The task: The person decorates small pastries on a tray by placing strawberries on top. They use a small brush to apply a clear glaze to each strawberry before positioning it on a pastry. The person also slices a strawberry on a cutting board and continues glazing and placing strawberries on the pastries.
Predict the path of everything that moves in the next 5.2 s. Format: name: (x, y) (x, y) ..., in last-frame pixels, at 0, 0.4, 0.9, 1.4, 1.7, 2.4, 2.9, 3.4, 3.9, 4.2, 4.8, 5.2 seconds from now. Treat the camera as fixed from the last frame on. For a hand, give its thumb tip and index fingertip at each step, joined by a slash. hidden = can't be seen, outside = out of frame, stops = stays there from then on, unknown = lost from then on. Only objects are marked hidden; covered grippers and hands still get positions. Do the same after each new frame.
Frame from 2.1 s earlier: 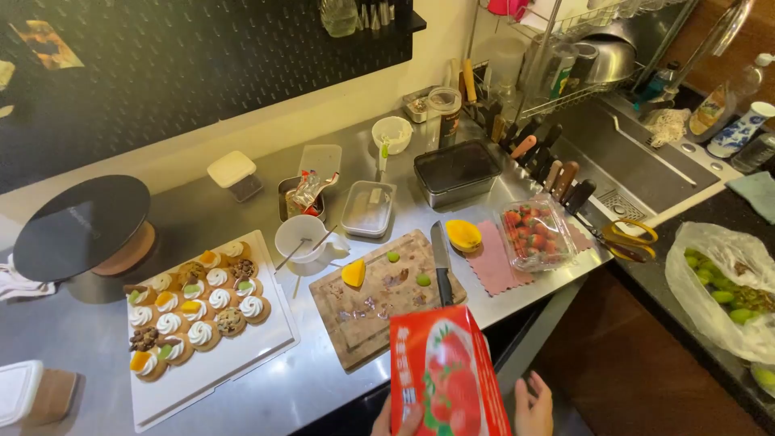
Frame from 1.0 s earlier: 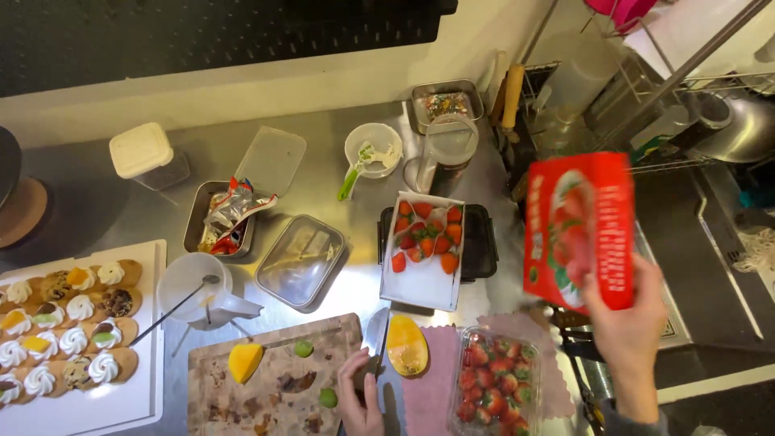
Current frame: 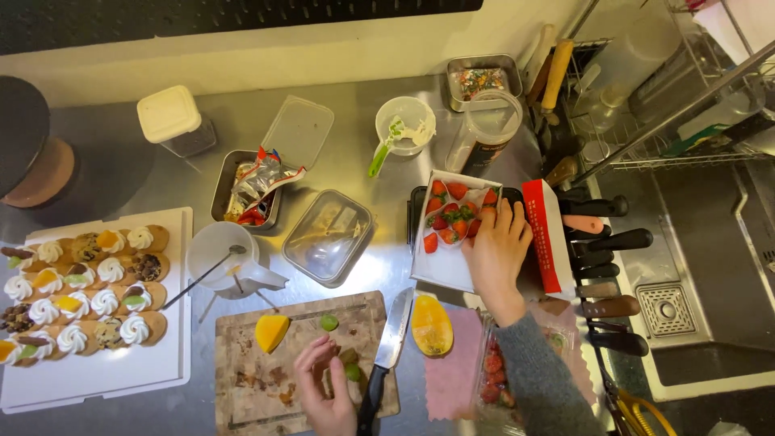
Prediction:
strawberry: hidden hidden (334, 333) outside outside (16, 417) (44, 401) (77, 379) (110, 360) (102, 346) (74, 348) (69, 352)
wooden-handled glaze brush: (258, 294) (258, 294) (258, 294) (258, 294) (258, 294) (258, 294) (258, 294) (258, 294) (258, 294) (251, 274) (244, 263) (235, 269)
left hand: (334, 359)/(330, 344) (315, 361)/(317, 346) (247, 398)/(245, 375) outside outside outside (17, 420)/(16, 395) (47, 378)/(67, 364) (95, 357)/(103, 354) (79, 345)/(100, 338) (52, 347)/(69, 343) (46, 350)/(64, 347)
right hand: (471, 236)/(489, 217) (433, 251)/(436, 234) (332, 357)/(339, 317) outside outside (26, 432)/(41, 402) (61, 416)/(77, 390) (85, 394)/(97, 377) (146, 360)/(163, 342) (237, 268)/(236, 275) (223, 264)/(227, 265) (220, 272)/(221, 273)

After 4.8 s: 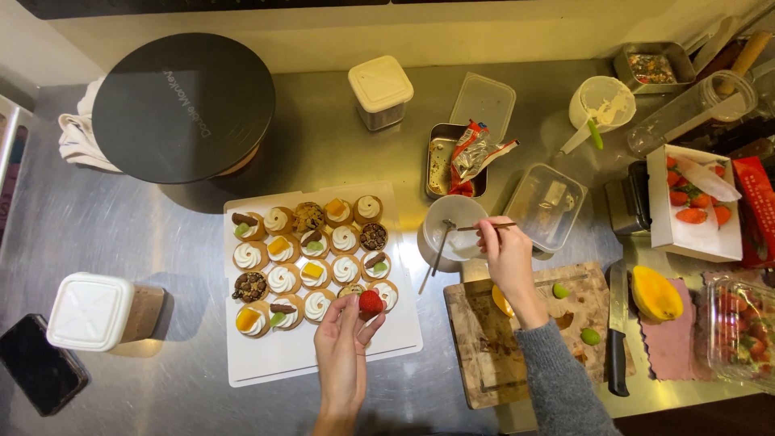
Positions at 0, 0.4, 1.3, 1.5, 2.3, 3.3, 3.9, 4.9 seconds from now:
strawberry: (371, 303) (370, 307) (362, 317) (362, 317) (375, 325) (363, 326) (353, 322) (350, 317)
wooden-handled glaze brush: (482, 228) (461, 235) (483, 227) (494, 220) (506, 278) (466, 391) stops
left hand: (355, 301)/(359, 299) (354, 304)/(359, 302) (345, 316)/(348, 311) (344, 317)/(346, 316) (359, 321)/(362, 322) (349, 324)/(350, 325) (337, 324)/(338, 321) (334, 321)/(336, 318)
right hand: (482, 226)/(474, 228) (466, 235)/(455, 237) (487, 223)/(479, 226) (502, 216)/(488, 222) (541, 269)/(514, 271) (478, 399)/(458, 388) (473, 399)/(457, 396) (470, 397)/(447, 393)

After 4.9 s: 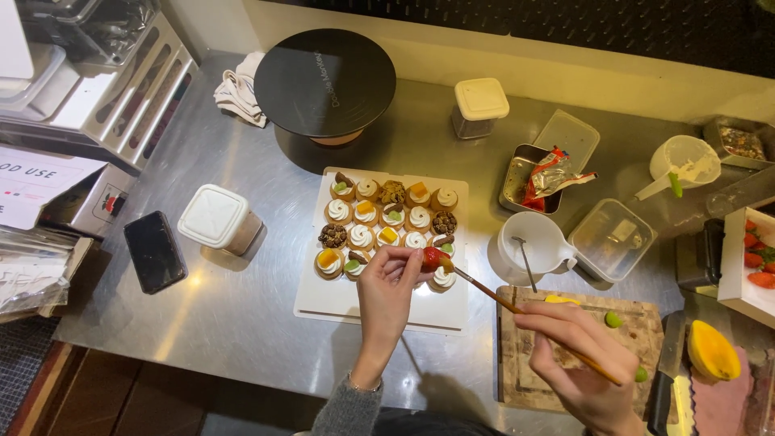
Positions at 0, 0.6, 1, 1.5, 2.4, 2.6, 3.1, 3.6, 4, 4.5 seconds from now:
strawberry: (434, 258) (433, 259) (436, 262) (431, 262) (367, 222) (329, 197) (329, 192) (288, 199) (296, 213) (317, 192)
wooden-handled glaze brush: (530, 322) (540, 285) (553, 294) (549, 275) (523, 268) (520, 266) (514, 253) (522, 260) (524, 264) (539, 265)
left hand: (420, 257)/(420, 257) (421, 256)/(419, 257) (428, 265)/(422, 251) (425, 265)/(417, 243) (361, 223)/(358, 216) (328, 192)/(322, 188) (319, 188)/(323, 188) (307, 184)/(295, 182) (293, 209)/(292, 198) (332, 192)/(310, 179)
right hand: (535, 332)/(518, 322) (553, 291)/(534, 285) (566, 295)/(545, 292) (565, 273)/(545, 273) (529, 273)/(515, 267) (530, 269)/(518, 264) (527, 254)/(517, 250) (536, 260)/(527, 256) (539, 265)/(531, 260) (556, 271)/(548, 263)

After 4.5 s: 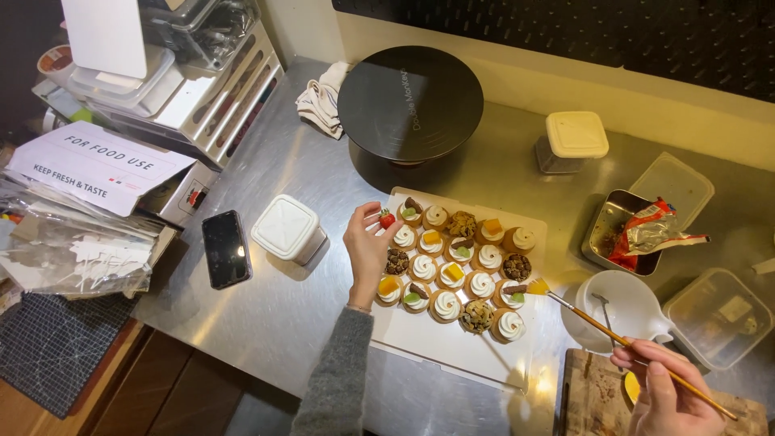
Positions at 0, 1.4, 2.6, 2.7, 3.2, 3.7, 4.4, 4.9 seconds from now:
strawberry: (386, 219) (405, 231) stops
wooden-handled glaze brush: (632, 349) (644, 350) (648, 323) (641, 325) (646, 330) (655, 334) (679, 332) (666, 311)
thin metal spoon: (607, 317) (607, 317) (607, 317) (607, 317) (599, 306) (599, 301) (594, 316) (585, 329)
left hand: (402, 221)/(381, 205) (407, 238)/(403, 210) (487, 349)/(492, 332) (551, 377)/(560, 359) (611, 328)/(617, 320) (609, 305)/(613, 304) (589, 336)/(606, 333) (554, 347)/(599, 339)
right hand: (655, 362)/(644, 349) (665, 358)/(654, 347) (657, 329)/(647, 321) (648, 328)/(639, 323) (649, 334)/(641, 326) (653, 339)/(641, 329) (685, 341)/(674, 331) (676, 314)/(659, 312)

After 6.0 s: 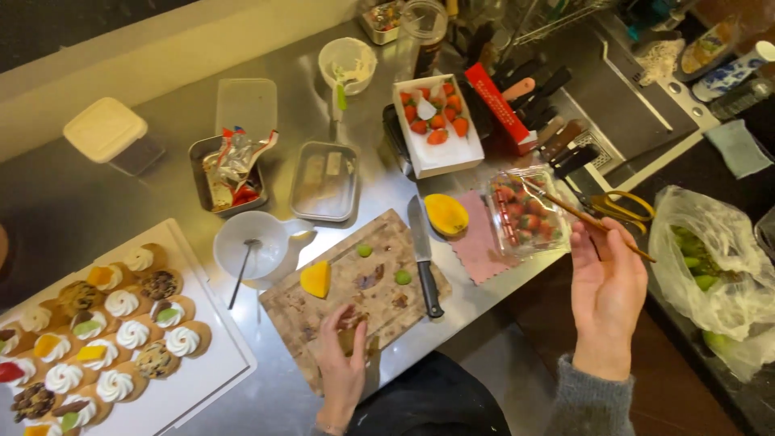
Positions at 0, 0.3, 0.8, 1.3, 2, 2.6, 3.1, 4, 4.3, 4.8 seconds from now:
wooden-handled glaze brush: (581, 216) (687, 222) (633, 194) (601, 160) (579, 156) (592, 159) (598, 156) (580, 160) stops
translucent plastic divider strip: (425, 109) (425, 109) (425, 109) (351, 56) (336, 124) stops
strawberry: hidden hidden hidden hidden hidden (420, 95) (428, 124) (466, 155) stops
left hand: (361, 326)/(349, 305) (478, 263)/(474, 249) (463, 173)/(454, 154) (339, 72)/(334, 68) (417, 104)/(419, 94) (411, 88)/(411, 86) (431, 124)/(425, 111) (458, 105)/(463, 99) (436, 107)/(434, 104) (444, 97)/(430, 95)
right hand: (612, 231)/(602, 224) (707, 238)/(703, 229) (662, 209)/(655, 203) (624, 166)/(615, 164) (594, 157)/(588, 155) (608, 164)/(603, 159) (609, 160)/(606, 153) (585, 160)/(579, 159) (586, 161)/(581, 160) (591, 167)/(585, 164)

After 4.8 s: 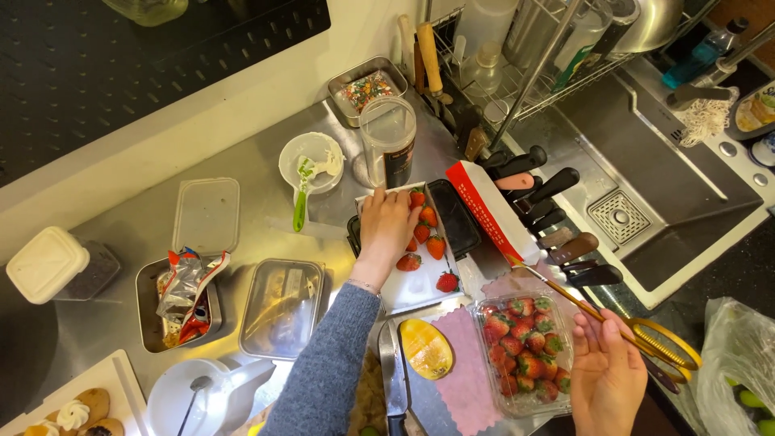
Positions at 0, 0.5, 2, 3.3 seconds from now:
wooden-handled glaze brush: (593, 312) (595, 313) (609, 320) (631, 356)
left hand: (421, 208)/(407, 201) (417, 199)/(396, 197) (445, 247)/(427, 227) (401, 366)/(412, 305)
right hand: (607, 322)/(601, 312) (609, 322)/(604, 314) (631, 329)/(619, 324) (673, 383)/(660, 370)

